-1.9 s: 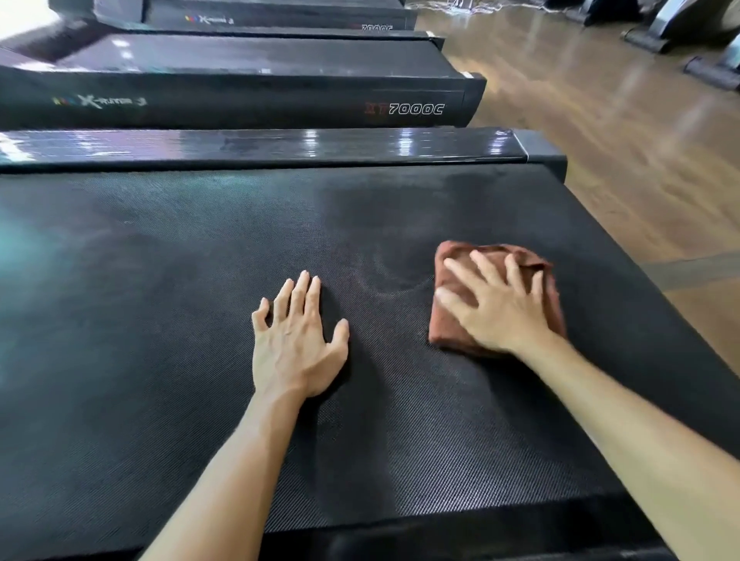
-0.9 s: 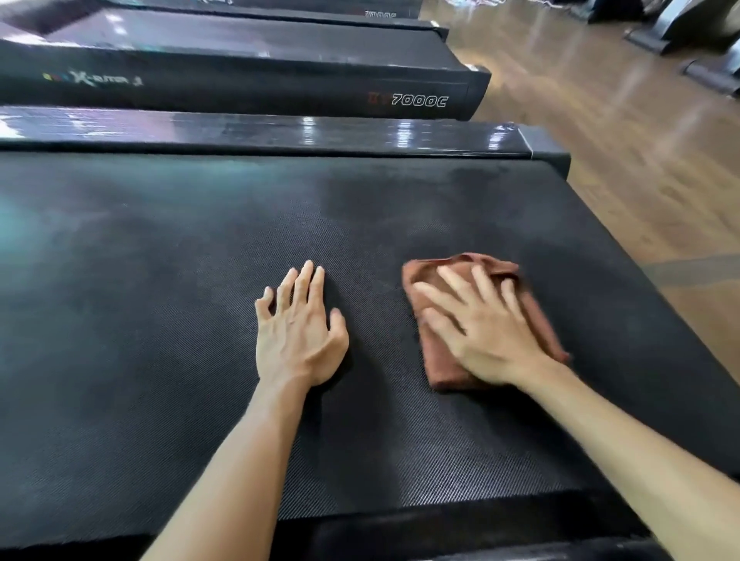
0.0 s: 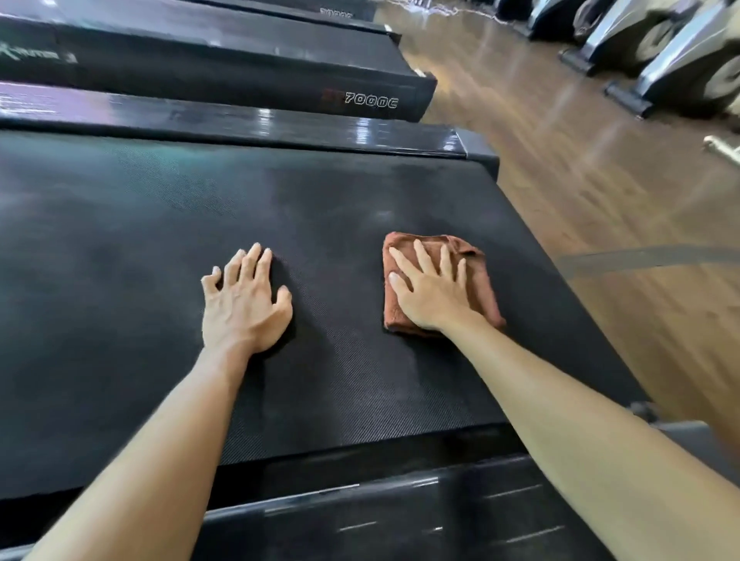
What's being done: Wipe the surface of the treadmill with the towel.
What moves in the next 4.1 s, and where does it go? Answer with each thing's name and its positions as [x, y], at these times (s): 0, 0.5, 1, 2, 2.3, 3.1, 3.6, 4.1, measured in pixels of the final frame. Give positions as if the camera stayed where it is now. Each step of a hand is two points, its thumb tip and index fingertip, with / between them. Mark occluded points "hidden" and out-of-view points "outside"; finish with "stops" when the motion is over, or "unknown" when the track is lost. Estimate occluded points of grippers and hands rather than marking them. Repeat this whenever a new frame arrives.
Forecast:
brown towel: [439, 285] [434, 279] [424, 236] [332, 191] [410, 182] [461, 226] [484, 216] [480, 207]
left hand: [281, 285]/[263, 249] [286, 275]/[268, 255] [298, 228]/[284, 198] [302, 231]/[271, 198] [302, 232]/[271, 199] [301, 231]/[272, 199] [340, 236]/[320, 201] [373, 234]/[359, 200]
right hand: [395, 274]/[395, 248] [390, 262]/[412, 234] [382, 222]/[390, 212] [302, 196]/[298, 178] [378, 175]/[385, 164] [425, 222]/[428, 204] [449, 207]/[456, 193] [443, 199]/[448, 184]

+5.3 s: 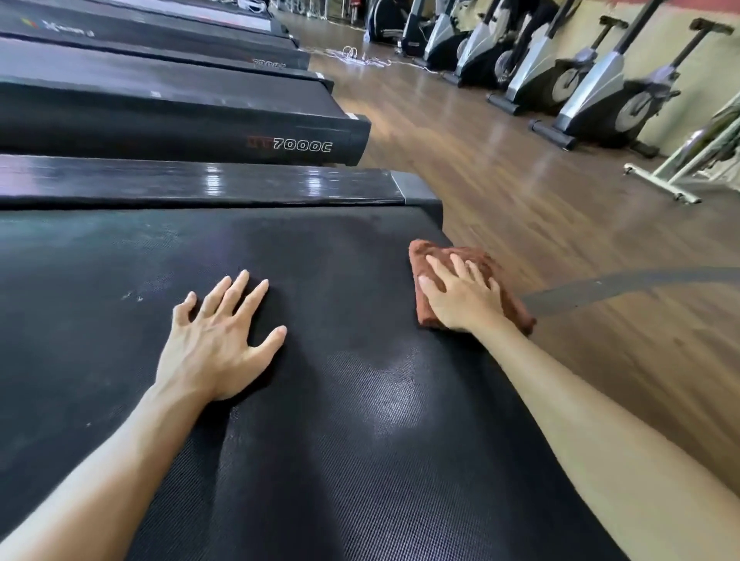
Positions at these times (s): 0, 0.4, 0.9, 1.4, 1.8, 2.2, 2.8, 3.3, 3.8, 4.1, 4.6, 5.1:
brown towel: [468, 287] [381, 274] [365, 273] [339, 282] [347, 261] [374, 257] [311, 299] [213, 269] [212, 289] [126, 311] [226, 364] [393, 330]
left hand: [281, 325]/[265, 276] [281, 325]/[264, 277] [283, 324]/[263, 275] [281, 322]/[261, 273] [281, 320]/[258, 269] [274, 319]/[257, 268] [274, 306]/[263, 273] [253, 271]/[226, 239] [249, 299]/[253, 259] [183, 309]/[169, 270] [219, 351]/[201, 303] [389, 329]/[380, 289]
right hand: [425, 278]/[432, 257] [350, 282]/[341, 258] [331, 278]/[324, 254] [299, 292]/[292, 263] [305, 265]/[304, 241] [328, 251]/[334, 229] [369, 275]/[364, 260] [373, 272]/[375, 256] [359, 280]/[368, 261] [360, 280]/[367, 261] [273, 330]/[252, 291] [403, 327]/[402, 293]

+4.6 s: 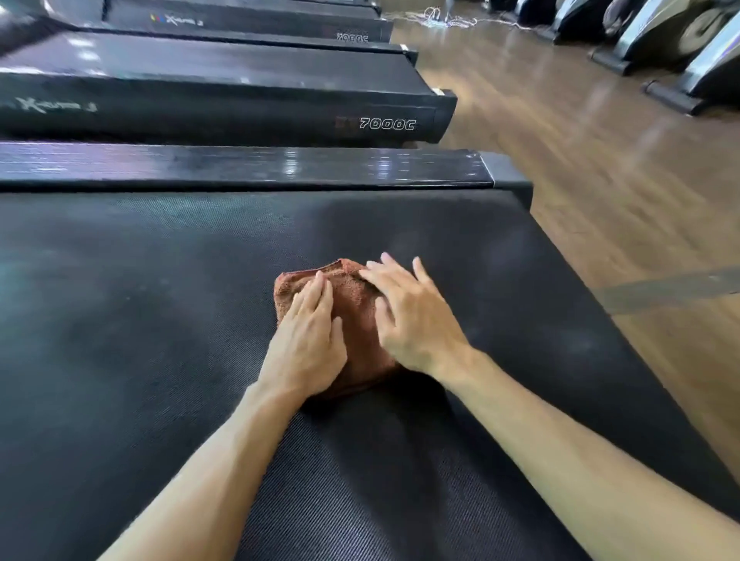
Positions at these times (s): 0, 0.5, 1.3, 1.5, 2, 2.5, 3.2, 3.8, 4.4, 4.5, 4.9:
brown towel: [343, 324] [480, 309] [249, 371] [182, 306] outside [228, 426] outside outside outside outside hidden
left hand: [339, 313]/[324, 273] [478, 308]/[470, 271] [221, 377]/[226, 327] [156, 309]/[160, 269] outside [206, 438]/[220, 365] outside outside outside unknown
right hand: [382, 300]/[364, 267] [490, 307]/[490, 275] [241, 370]/[262, 320] [174, 301]/[192, 263] outside/[31, 413] [220, 429]/[255, 365] outside outside outside outside unknown

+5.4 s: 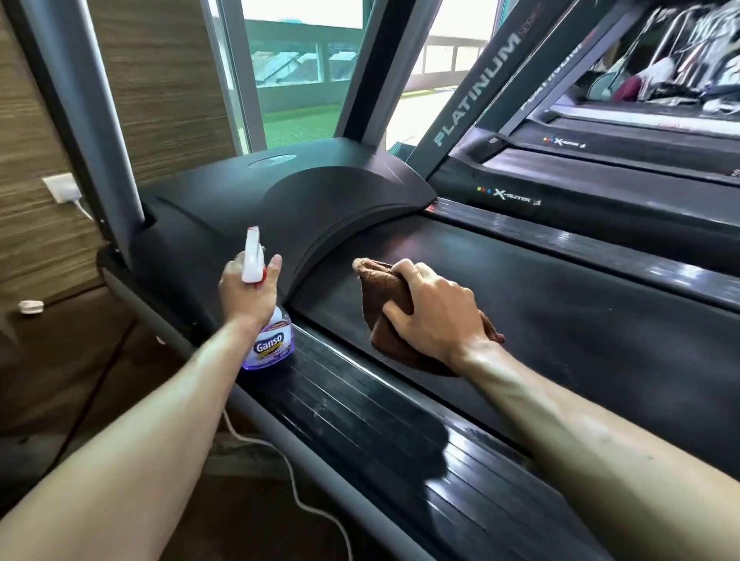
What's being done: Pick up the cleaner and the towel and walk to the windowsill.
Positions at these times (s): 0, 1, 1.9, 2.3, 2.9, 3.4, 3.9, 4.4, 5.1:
purple cleaner spray bottle: [264, 315] outside hidden hidden hidden hidden hidden hidden hidden

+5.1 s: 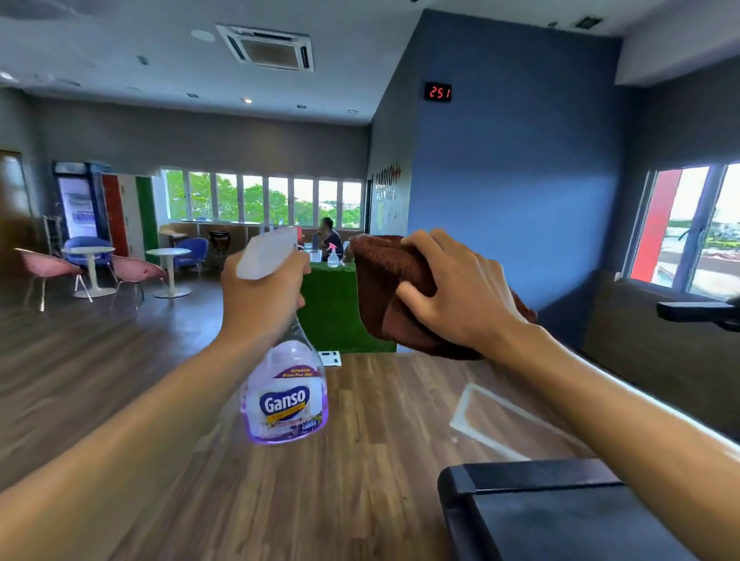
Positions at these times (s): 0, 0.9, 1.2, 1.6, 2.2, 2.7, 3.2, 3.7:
brown towel: [416, 296] [376, 264] [394, 253] [406, 245] [449, 241] [493, 240] [539, 242] [587, 242]
purple cleaner spray bottle: [282, 356] [319, 274] [340, 265] [363, 251] [416, 246] [462, 246] [510, 244] [559, 247]
left hand: [301, 256]/[301, 263] [331, 241]/[331, 246] [350, 239]/[351, 242] [372, 230]/[373, 230] [424, 228]/[425, 227] [470, 231]/[472, 229] [520, 231]/[520, 232] [567, 233]/[567, 235]
right hand: [398, 279]/[400, 244] [369, 257]/[372, 245] [389, 247]/[391, 239] [402, 241]/[404, 234] [446, 237]/[449, 232] [490, 237]/[493, 232] [538, 238]/[542, 234] [585, 239]/[590, 235]

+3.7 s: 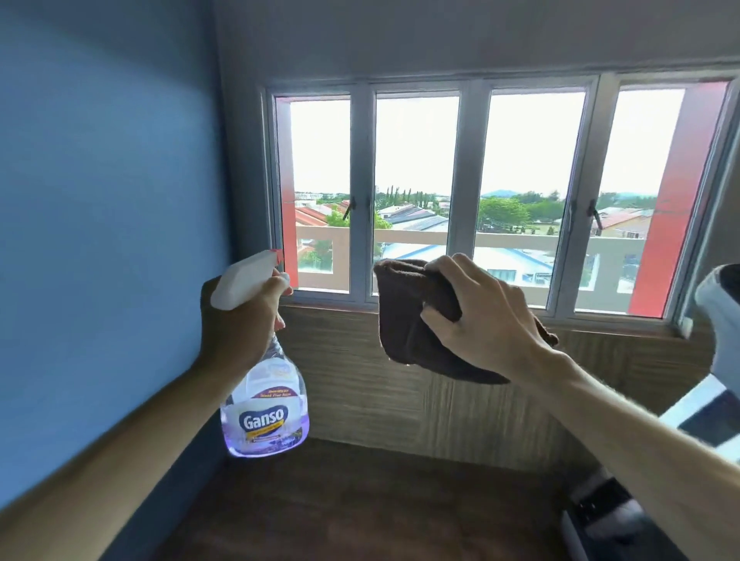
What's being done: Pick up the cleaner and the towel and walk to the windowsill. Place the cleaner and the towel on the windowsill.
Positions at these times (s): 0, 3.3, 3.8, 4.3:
brown towel: [439, 320] [393, 283] stops
purple cleaner spray bottle: [262, 372] hidden [367, 282] [367, 282]
right hand: [422, 306]/[425, 275] [391, 279]/[394, 277] stops

